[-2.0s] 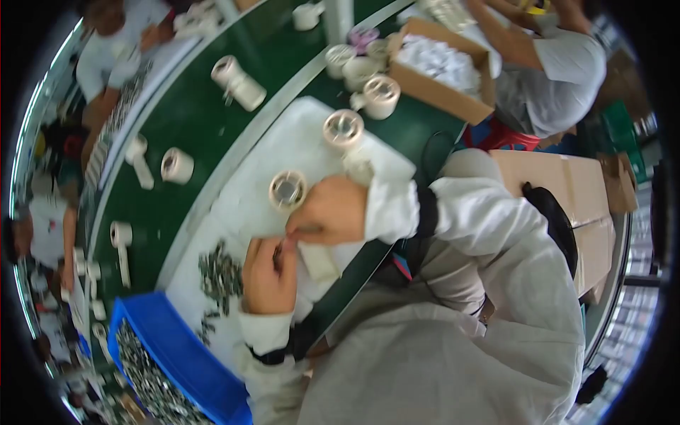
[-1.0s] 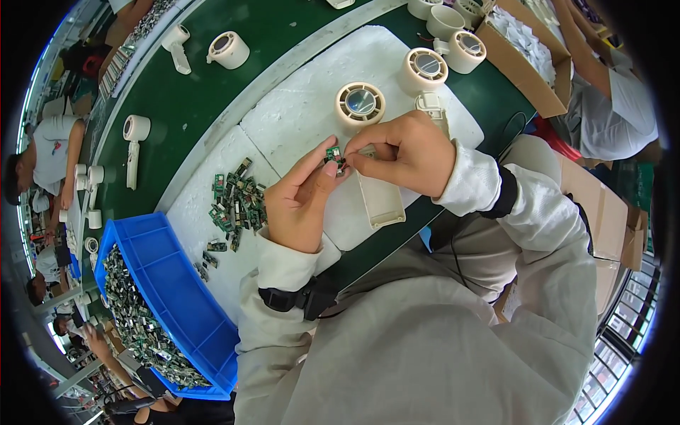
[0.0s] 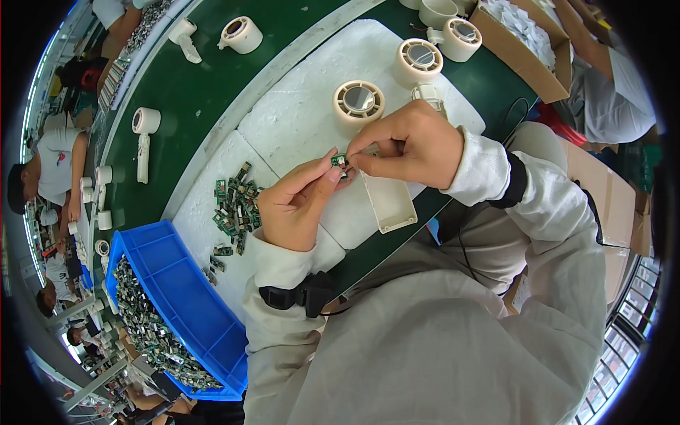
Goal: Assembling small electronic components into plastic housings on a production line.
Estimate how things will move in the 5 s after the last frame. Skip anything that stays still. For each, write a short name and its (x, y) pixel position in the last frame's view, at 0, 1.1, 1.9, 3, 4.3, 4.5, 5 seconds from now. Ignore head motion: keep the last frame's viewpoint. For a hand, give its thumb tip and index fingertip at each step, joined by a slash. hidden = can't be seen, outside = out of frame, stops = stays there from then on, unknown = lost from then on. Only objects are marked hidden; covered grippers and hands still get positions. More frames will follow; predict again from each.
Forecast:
cream fan housing with open handle: (373, 151) (365, 159) (342, 153) (347, 150) outside stops
cream round fan head: (241, 35) (241, 35) hidden hidden outside outside (398, 18)
small green circuit board: (340, 164) (349, 175) (337, 167) (342, 160) hidden hidden hidden
left hand: (332, 177)/(335, 154) (339, 188)/(345, 163) (327, 179)/(332, 154) (338, 176)/(335, 153) (266, 164)/(261, 153) (311, 169)/(307, 155) (308, 164)/(304, 151)
right hand: (366, 164)/(353, 155) (369, 176)/(360, 167) (366, 173)/(344, 169) (366, 159)/(363, 147) outside outside (416, 29)/outside

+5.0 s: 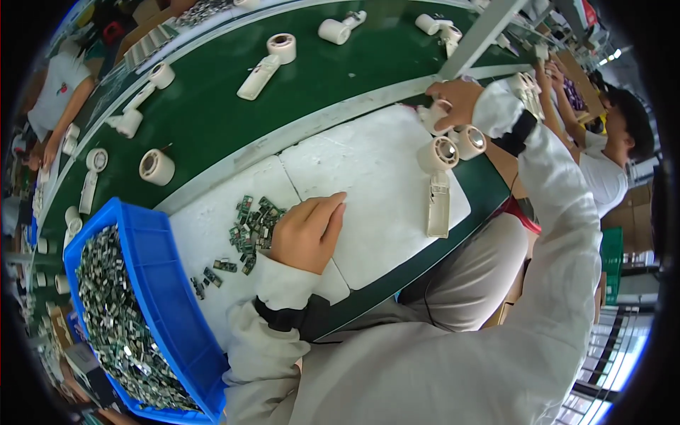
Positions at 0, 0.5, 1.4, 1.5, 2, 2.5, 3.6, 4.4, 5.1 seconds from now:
cream fan housing with open handle: (268, 64) (268, 64) (268, 64) (268, 64) (268, 64) (322, 49) (374, 209) (367, 211) (384, 223)
cream round fan head: (156, 167) (156, 167) (505, 169) (491, 187) (489, 171) stops
small green circuit board: hidden hidden hidden hidden hidden hidden (369, 258) (335, 218) (353, 223)
left hand: (339, 211)/(341, 199) (347, 216)/(350, 206) (339, 212)/(340, 203) (337, 212)/(338, 203) (334, 211)/(339, 200) (342, 212)/(345, 200) (365, 255)/(369, 237) (337, 223)/(327, 203) (346, 236)/(346, 212)
right hand: (440, 127)/(431, 92) (199, 162)/(182, 121) (505, 188)/(513, 147) (491, 197)/(498, 160) (379, 97)/(389, 94) (315, 58)/(316, 62) (364, 234)/(362, 225) (360, 224)/(358, 215) (374, 233)/(372, 223)

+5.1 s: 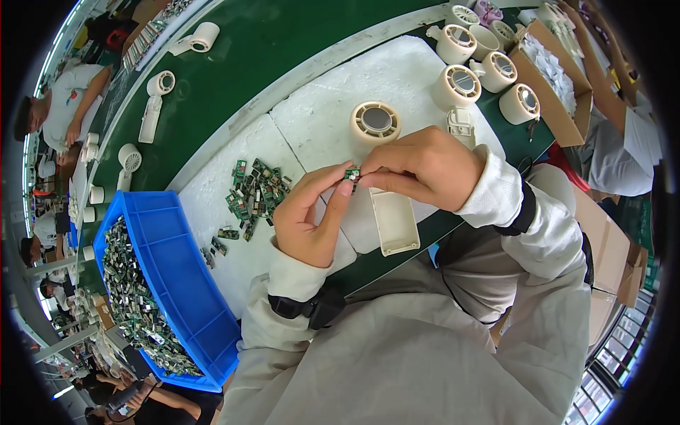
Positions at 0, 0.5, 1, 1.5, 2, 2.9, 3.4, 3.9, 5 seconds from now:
cream fan housing with open handle: (386, 173) (392, 178) (389, 183) (368, 169) (380, 166) (379, 164) (367, 164) (359, 123) hidden
cream fan housing with open handle: (459, 110) (459, 110) (459, 110) (459, 110) (459, 110) (459, 110) (459, 110) (459, 110) (407, 145)
small green circuit board: (352, 175) (356, 183) (361, 194) (336, 167) (354, 175) (354, 169) (347, 166) (333, 128) hidden
left hand: (344, 191)/(342, 163) (348, 198)/(352, 176) (351, 209)/(359, 185) (331, 180)/(328, 159) (348, 189)/(349, 166) (346, 186)/(348, 162) (339, 183)/(342, 158) (306, 173)/(299, 150) (275, 175)/(268, 150)
right hand: (374, 185)/(371, 174) (377, 190)/(372, 179) (376, 197)/(376, 185) (366, 191)/(358, 181) (380, 178)/(383, 168) (378, 176)/(378, 166) (361, 179)/(363, 165) (357, 175)/(339, 110) (418, 119)/(404, 75)

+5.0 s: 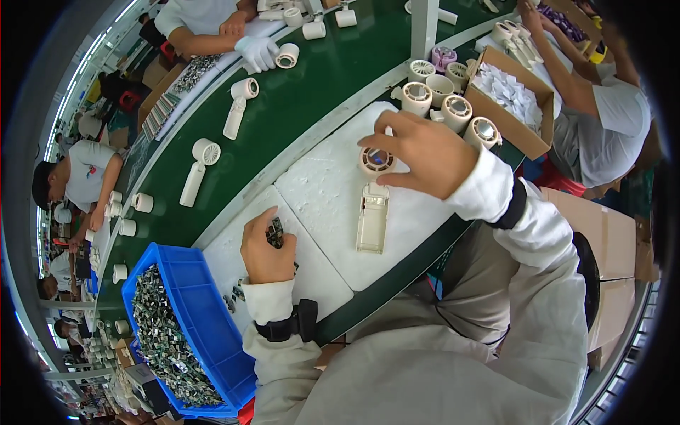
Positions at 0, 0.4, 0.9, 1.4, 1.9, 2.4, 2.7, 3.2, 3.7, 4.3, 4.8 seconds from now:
cream fan housing with open handle: (374, 194) (371, 190) (376, 197) (376, 197) (375, 201) (377, 205) (377, 211) (381, 216) (381, 222) (383, 226) (384, 228)
small green circuit board: (275, 231) (320, 190) (336, 201) (337, 208) (351, 209) (355, 212) (357, 219) (364, 227) stops
left hand: (281, 232)/(274, 212) (317, 202)/(315, 182) (323, 218)/(320, 203) (341, 214)/(331, 203) (348, 221)/(346, 202) (348, 223)/(347, 204) (350, 230)/(352, 212) (354, 236)/(361, 219) stops
right hand: (383, 172)/(365, 139) (383, 216)/(362, 190) (373, 210)/(368, 205) (374, 210)/(365, 202) (373, 212)/(366, 204) (374, 216)/(367, 207) (376, 221)/(370, 211) (382, 229)/(376, 219) stops

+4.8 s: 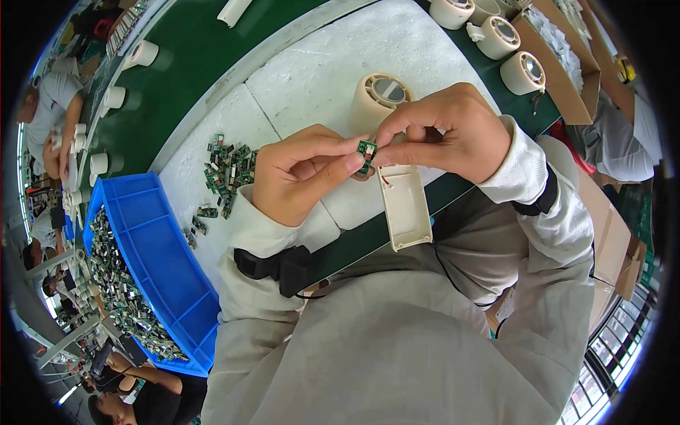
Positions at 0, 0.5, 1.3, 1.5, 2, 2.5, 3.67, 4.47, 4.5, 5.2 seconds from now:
cream fan housing with open handle: (395, 157) (403, 156) (394, 152) (394, 147) (387, 132) (384, 131) (380, 124) outside stops
cream fan housing with open handle: (236, 7) (236, 7) (236, 7) (236, 7) (236, 7) (236, 7) (236, 7) (236, 7) (236, 7) (329, 24)
small green circuit board: (365, 154) (381, 150) (374, 143) (373, 148) (359, 136) (355, 134) (367, 129) outside stops
small green circuit board: hidden hidden hidden hidden hidden hidden (271, 158) (270, 154) (272, 151) (314, 155)
left hand: (349, 167)/(362, 143) (351, 165)/(365, 140) (347, 159)/(356, 135) (349, 161)/(358, 142) (341, 144)/(347, 122) (342, 143)/(348, 120) (345, 151)/(346, 122) (300, 168)/(294, 147) (301, 169)/(294, 147) (302, 155)/(291, 133)
right hand: (390, 160)/(386, 144) (394, 161)/(386, 147) (384, 149)/(385, 136) (381, 149)/(383, 135) (385, 161)/(373, 147) (377, 149)/(364, 137) (378, 148)/(378, 135) outside outside (382, 53)/(392, 40)

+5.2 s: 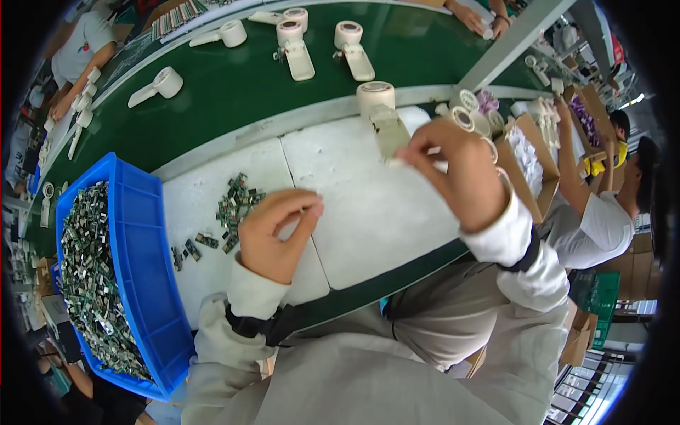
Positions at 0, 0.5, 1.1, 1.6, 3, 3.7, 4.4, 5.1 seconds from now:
cream fan housing with open handle: (385, 122) (379, 193) (376, 189) (377, 205) (386, 223) (373, 206) stops
small green circuit board: (335, 218) (361, 228) (332, 197) (349, 205) (363, 235) (347, 208) (351, 211) (359, 212)
left hand: (318, 215)/(316, 194) (360, 240)/(362, 214) (331, 208)/(329, 184) (340, 215)/(346, 191) (347, 244)/(361, 226) (335, 215)/(339, 198) (341, 218)/(344, 201) (344, 223)/(351, 205)
right hand: (406, 154)/(415, 146) (373, 209)/(367, 192) (365, 201)/(366, 197) (364, 221)/(361, 209) (377, 244)/(373, 230) (370, 233)/(365, 224) (365, 232)/(361, 219) (376, 220)/(378, 211)

